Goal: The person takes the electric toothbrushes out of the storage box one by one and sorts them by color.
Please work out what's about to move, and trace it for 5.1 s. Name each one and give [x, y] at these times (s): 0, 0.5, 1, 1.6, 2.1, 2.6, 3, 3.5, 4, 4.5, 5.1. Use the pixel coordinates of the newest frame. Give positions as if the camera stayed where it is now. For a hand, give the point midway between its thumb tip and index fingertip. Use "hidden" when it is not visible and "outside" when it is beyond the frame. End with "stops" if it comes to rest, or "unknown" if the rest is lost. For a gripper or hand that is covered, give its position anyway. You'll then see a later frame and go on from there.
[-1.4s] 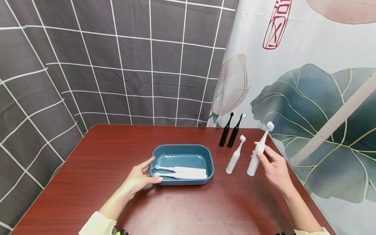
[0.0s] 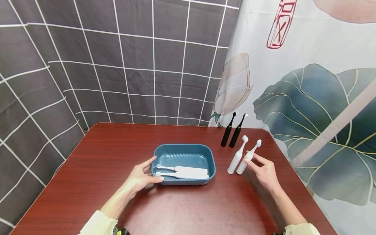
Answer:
right hand: [250, 157] [248, 157] [247, 157] [251, 157] [257, 162] [213, 158] [193, 154] [179, 160] [176, 164] [176, 168] [178, 164]

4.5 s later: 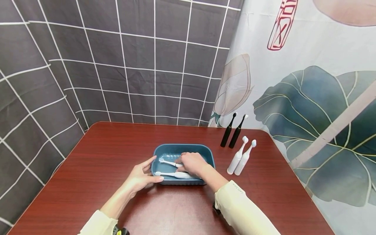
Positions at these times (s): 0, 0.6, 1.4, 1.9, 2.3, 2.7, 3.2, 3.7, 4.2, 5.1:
white electric toothbrush: [183, 166] [184, 164] [190, 152] [207, 148] [233, 147] [258, 148] [269, 152] [262, 156] [258, 157] [256, 158]
right hand: [176, 168] [178, 164] [186, 153] [205, 150] [231, 148] [256, 148] [269, 151] [262, 154] [258, 156] [256, 158]

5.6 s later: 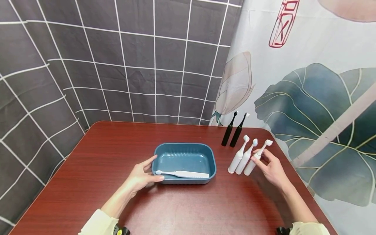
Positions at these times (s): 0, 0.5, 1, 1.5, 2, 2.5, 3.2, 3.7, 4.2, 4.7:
white electric toothbrush: [182, 174] [182, 174] [182, 174] [182, 174] [182, 174] [182, 174] [182, 174] [184, 170] [184, 169] [184, 165]
right hand: [257, 157] [257, 156] [272, 157] [234, 164] [198, 161] [186, 162] [177, 169] [176, 172] [177, 172] [178, 166]

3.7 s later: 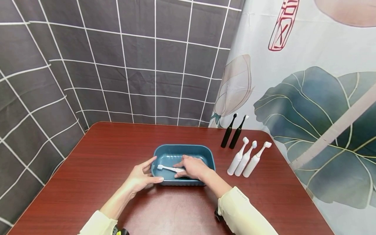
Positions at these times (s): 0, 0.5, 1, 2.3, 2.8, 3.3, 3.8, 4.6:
white electric toothbrush: [183, 171] [183, 171] [183, 166] [213, 151] [241, 154] [275, 160] [279, 163] [267, 162]
right hand: [175, 173] [176, 173] [177, 167] [213, 151] [242, 153] [277, 157] [283, 161] [270, 160]

